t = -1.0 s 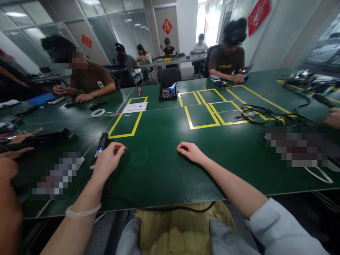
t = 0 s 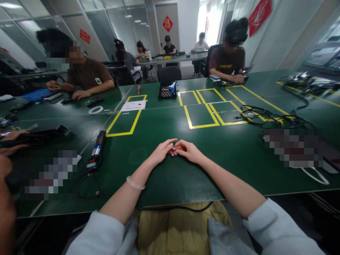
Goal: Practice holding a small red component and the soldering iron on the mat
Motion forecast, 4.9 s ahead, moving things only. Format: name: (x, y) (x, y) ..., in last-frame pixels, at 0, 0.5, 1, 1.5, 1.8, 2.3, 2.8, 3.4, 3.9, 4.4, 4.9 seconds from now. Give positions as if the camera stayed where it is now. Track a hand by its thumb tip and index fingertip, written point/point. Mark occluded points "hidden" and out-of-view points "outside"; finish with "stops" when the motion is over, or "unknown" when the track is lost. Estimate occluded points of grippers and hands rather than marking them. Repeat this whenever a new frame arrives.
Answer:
black and blue corded soldering iron tool: (97, 149) (97, 149) (97, 149) (97, 149) (97, 149) (97, 149) (97, 149) (136, 141) (168, 136) stops
left hand: (174, 144)/(177, 140) (176, 147)/(175, 147) (177, 150)/(175, 147) (177, 151)/(174, 148) (176, 150)/(175, 148) (139, 147)/(138, 141) (102, 162)/(94, 157) (143, 155)/(136, 146) (172, 152)/(168, 142) (173, 152)/(168, 139) (174, 148)/(167, 137)

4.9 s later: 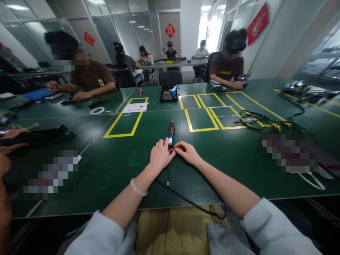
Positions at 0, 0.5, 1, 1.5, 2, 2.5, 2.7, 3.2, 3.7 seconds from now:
black and blue corded soldering iron tool: (169, 138) (150, 139) (111, 146) (97, 149) stops
small red component: (172, 150) (146, 155) (106, 161) (94, 162) (137, 151) (174, 149) stops
left hand: (174, 150)/(168, 139) (152, 152)/(147, 141) (113, 157)/(106, 149) (99, 159)/(92, 157) (143, 148)/(143, 147) (176, 149)/(177, 143) (175, 149)/(176, 144) (175, 150)/(174, 148) (175, 151)/(174, 149)

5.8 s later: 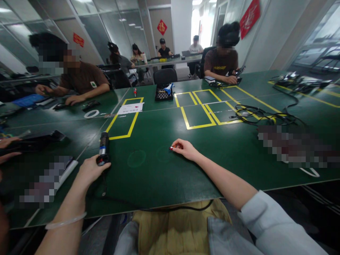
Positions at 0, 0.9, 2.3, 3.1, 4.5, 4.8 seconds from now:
black and blue corded soldering iron tool: hidden (170, 136) (124, 146) (90, 155) (90, 159) (90, 159)
small red component: (172, 148) (173, 147) (119, 163) (84, 172) (172, 149) (172, 148)

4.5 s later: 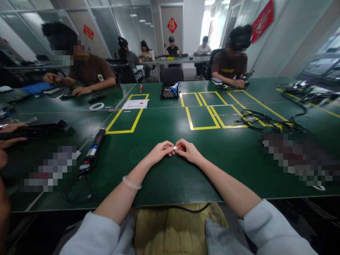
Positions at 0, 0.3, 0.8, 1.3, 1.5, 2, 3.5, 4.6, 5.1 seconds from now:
black and blue corded soldering iron tool: (93, 150) (93, 150) (93, 150) (93, 150) (93, 150) (93, 150) (94, 149) (167, 137) (173, 137)
left hand: (175, 148)/(175, 149) (175, 150)/(174, 148) (175, 151)/(173, 148) (175, 150)/(174, 147) (176, 151)/(175, 146) (176, 150)/(174, 147) (97, 163)/(88, 156) (169, 153)/(166, 141) (175, 153)/(172, 141)

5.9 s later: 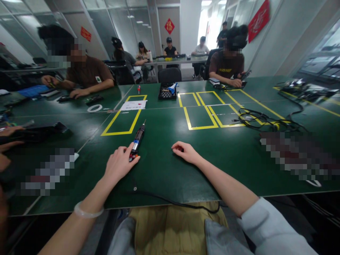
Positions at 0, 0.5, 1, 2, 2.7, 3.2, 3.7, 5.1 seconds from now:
black and blue corded soldering iron tool: (137, 143) (96, 150) (95, 152) (95, 152) (95, 152) (95, 152) (95, 152) (169, 137)
small red component: (131, 159) (93, 165) (130, 153) (173, 149) stops
left hand: (138, 156)/(133, 144) (101, 163)/(94, 155) (131, 150)/(131, 151) (174, 148)/(173, 149) (174, 151)/(172, 148) (154, 147)/(155, 142) (101, 165)/(94, 158) (172, 153)/(168, 142)

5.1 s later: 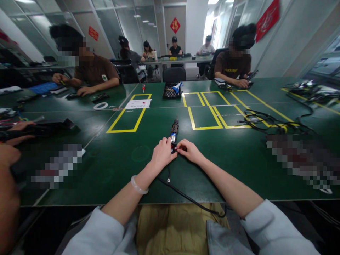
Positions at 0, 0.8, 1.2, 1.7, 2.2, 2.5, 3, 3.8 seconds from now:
black and blue corded soldering iron tool: (174, 136) (171, 136) (138, 140) (101, 147) stops
small red component: (176, 149) (167, 151) (132, 156) (97, 162) (141, 153) (168, 147) (177, 147) (177, 146)
left hand: (176, 152)/(172, 141) (172, 150)/(168, 137) (139, 154)/(133, 142) (103, 161)/(98, 152) unknown

